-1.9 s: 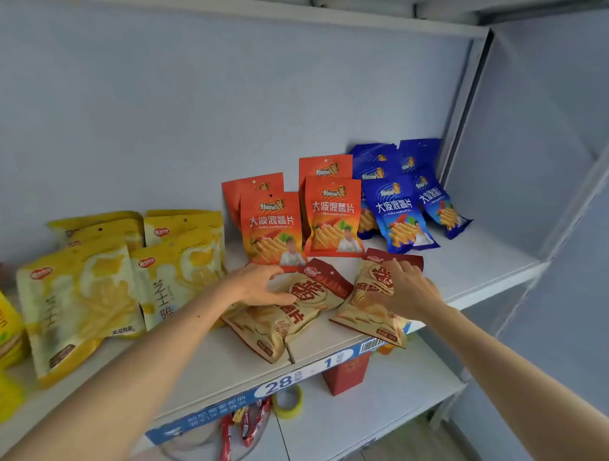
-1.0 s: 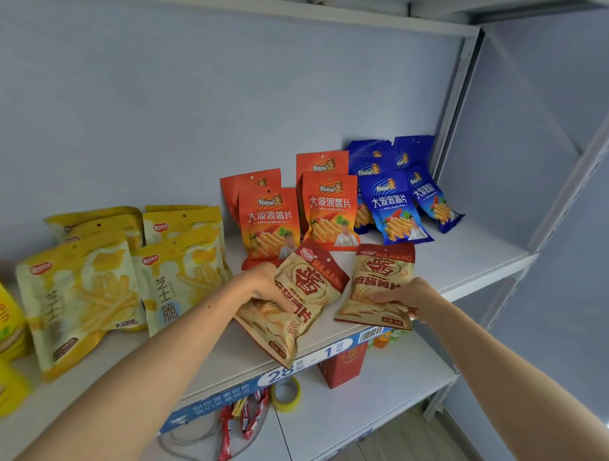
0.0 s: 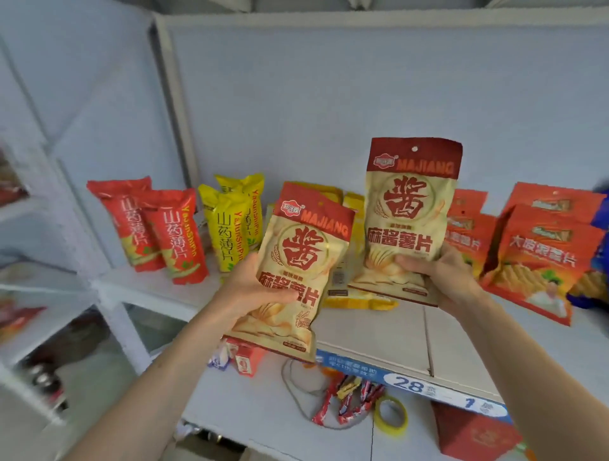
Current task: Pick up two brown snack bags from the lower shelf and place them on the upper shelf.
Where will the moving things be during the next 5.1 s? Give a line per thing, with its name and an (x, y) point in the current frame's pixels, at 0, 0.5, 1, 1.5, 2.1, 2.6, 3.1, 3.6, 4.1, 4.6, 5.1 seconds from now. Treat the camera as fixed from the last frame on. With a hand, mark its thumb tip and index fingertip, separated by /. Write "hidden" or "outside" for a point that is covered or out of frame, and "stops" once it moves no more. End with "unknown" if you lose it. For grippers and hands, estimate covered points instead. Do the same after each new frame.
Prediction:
brown and cream Majiang chip bag: (293, 271) (11, 317) outside outside outside outside outside outside outside outside outside
brown and cream Majiang chip bag: (405, 221) (118, 198) outside outside outside outside outside outside outside outside outside
left hand: (301, 297)/(281, 260) (45, 348)/(17, 309) outside outside outside outside outside outside outside outside outside
right hand: (396, 265)/(395, 245) (156, 264)/(153, 233) outside outside outside outside outside outside outside outside outside

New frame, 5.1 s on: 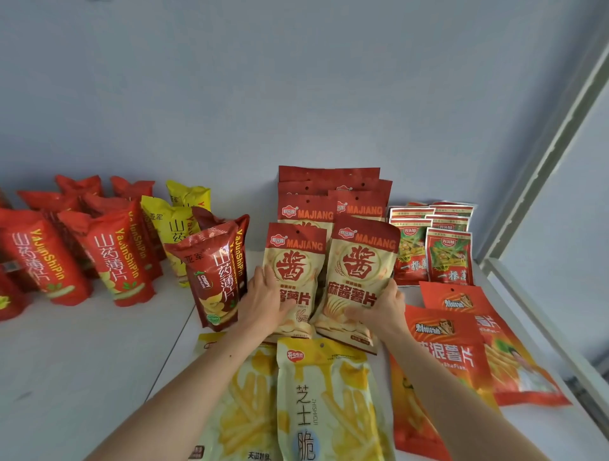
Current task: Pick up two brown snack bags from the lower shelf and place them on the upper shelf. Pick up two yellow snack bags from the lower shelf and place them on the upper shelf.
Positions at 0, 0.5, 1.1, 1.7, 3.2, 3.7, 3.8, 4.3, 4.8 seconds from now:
brown and cream Majiang chip bag: (292, 279) (291, 288) (273, 318) (273, 318) (273, 318) (273, 318) (273, 318) hidden hidden
brown and cream Majiang chip bag: (356, 282) (363, 301) (356, 400) (356, 400) (356, 400) (356, 400) (356, 400) (356, 400) hidden
yellow cheese crisp bag: (240, 404) (240, 404) (240, 404) (233, 399) (312, 370) (426, 409) (460, 432) outside outside
yellow cheese crisp bag: (328, 407) (328, 407) (328, 407) (330, 437) (465, 436) outside outside hidden hidden
left hand: (297, 298)/(265, 259) (293, 310)/(267, 270) (243, 391)/(201, 347) (249, 429)/(211, 398) (334, 455)/(291, 366) outside/(411, 410) outside/(451, 431) outside unknown
right hand: (344, 312)/(382, 284) (351, 307)/(396, 285) (324, 385)/(379, 357) (312, 436)/(362, 421) outside/(499, 437) outside outside unknown

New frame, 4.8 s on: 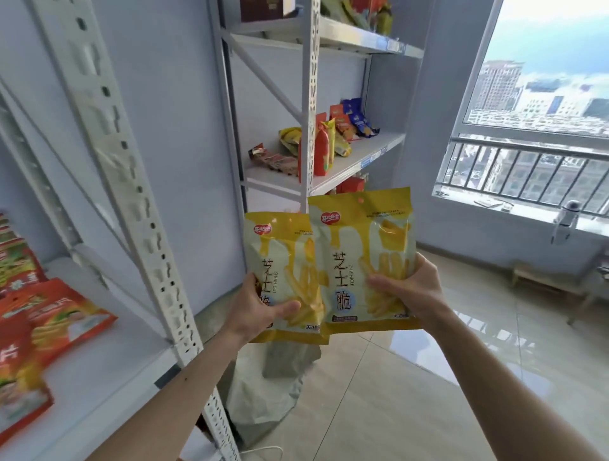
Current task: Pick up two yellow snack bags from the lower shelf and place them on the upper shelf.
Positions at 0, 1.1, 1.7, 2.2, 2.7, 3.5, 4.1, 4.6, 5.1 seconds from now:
yellow cheese crisp bag: (285, 278) (366, 180) (363, 153) (352, 147) (333, 149) (328, 160) (331, 159) (322, 159) (321, 160)
yellow cheese crisp bag: (365, 260) (409, 168) (400, 142) (388, 129) (364, 130) (351, 139) (347, 143) stops
left hand: (301, 304)/(273, 275) (380, 185)/(359, 178) (377, 156)/(360, 153) (368, 147)/(354, 144) (352, 143)/(333, 144) (344, 150)/(331, 151) (354, 154)/(335, 146) (344, 158)/(328, 144) (347, 163)/(332, 151)
right hand: (367, 280)/(382, 259) (413, 175)/(420, 167) (403, 147)/(407, 142) (392, 135)/(392, 129) (368, 135)/(365, 132) (354, 138)/(347, 141) (348, 143)/(344, 139) (343, 142)/(340, 137) (345, 139)/(342, 134)

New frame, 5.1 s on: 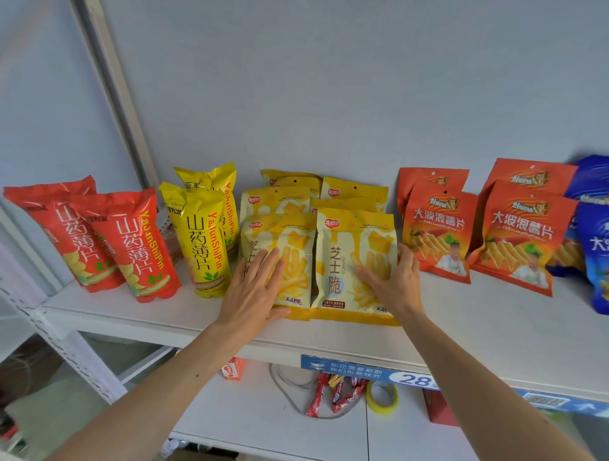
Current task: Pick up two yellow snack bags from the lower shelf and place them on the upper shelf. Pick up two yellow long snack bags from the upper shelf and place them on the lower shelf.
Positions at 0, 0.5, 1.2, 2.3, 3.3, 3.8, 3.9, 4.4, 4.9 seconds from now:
long yellow yam chip bag: (202, 240) (202, 240) (202, 240) (197, 231) outside outside outside outside outside
long yellow yam chip bag: (217, 202) (217, 202) (217, 202) (222, 176) (42, 323) outside outside outside outside
left hand: (286, 321)/(274, 267) (283, 320)/(269, 268) (223, 286)/(190, 266) (237, 252)/(180, 245) outside outside outside outside outside
right hand: (355, 265)/(398, 245) (356, 263)/(399, 240) (259, 216)/(283, 188) (216, 181)/(220, 166) (40, 320)/(28, 285) outside outside outside outside

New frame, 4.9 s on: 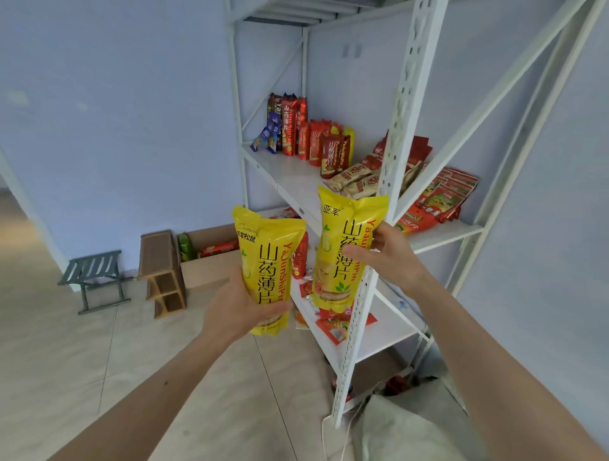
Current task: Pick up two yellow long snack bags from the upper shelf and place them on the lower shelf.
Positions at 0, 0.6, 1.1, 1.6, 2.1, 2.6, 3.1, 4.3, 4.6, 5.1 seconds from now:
long yellow yam chip bag: (268, 270) (255, 189) (261, 157) (277, 147) (290, 143) (296, 147) (298, 148) (313, 152) (319, 155) (325, 156)
long yellow yam chip bag: (344, 249) (297, 170) (292, 152) (300, 147) (304, 145) (305, 148) (320, 151) (338, 138) stops
left hand: (294, 303)/(255, 269) (269, 204)/(246, 191) (265, 169)/(253, 159) (280, 156)/(272, 150) (291, 149)/(288, 146) (292, 150)/(297, 152) (295, 151)/(299, 150) (308, 157)/(311, 152) (307, 164)/(313, 157) (313, 164)/(319, 159)
right hand: (341, 246)/(348, 228) (295, 168)/(300, 160) (290, 151)/(298, 146) (298, 145)/(306, 142) (303, 145)/(311, 141) (301, 149)/(315, 149) (309, 163)/(322, 164) (308, 159)/(311, 160) (305, 167)/(318, 166) (313, 165)/(321, 166)

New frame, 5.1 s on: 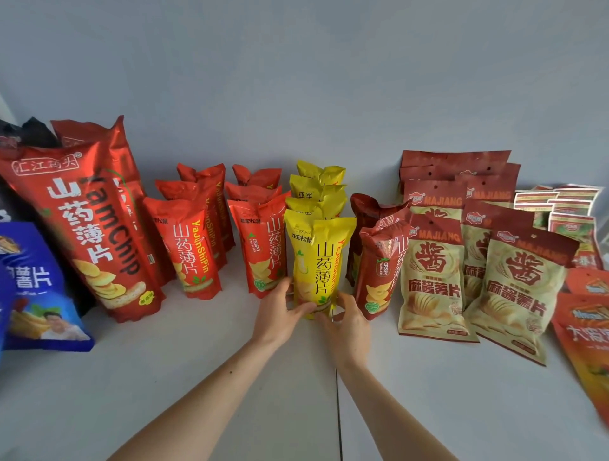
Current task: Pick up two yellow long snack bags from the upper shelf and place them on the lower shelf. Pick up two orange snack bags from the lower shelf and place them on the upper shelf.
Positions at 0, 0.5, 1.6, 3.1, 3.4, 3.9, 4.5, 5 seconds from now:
long yellow yam chip bag: (318, 264) (318, 258) (308, 272) (308, 272) (308, 272) hidden hidden hidden
orange wavy chip bag: (586, 350) (586, 350) (586, 350) outside outside outside outside outside
orange wavy chip bag: (589, 282) (589, 282) (589, 282) outside outside outside outside hidden
left hand: (319, 305)/(302, 279) (314, 301)/(298, 278) (445, 355)/(423, 328) outside/(580, 337) outside/(578, 345) outside outside outside
right hand: (316, 308)/(332, 294) (314, 304)/(331, 294) (468, 365)/(484, 346) outside outside outside outside unknown

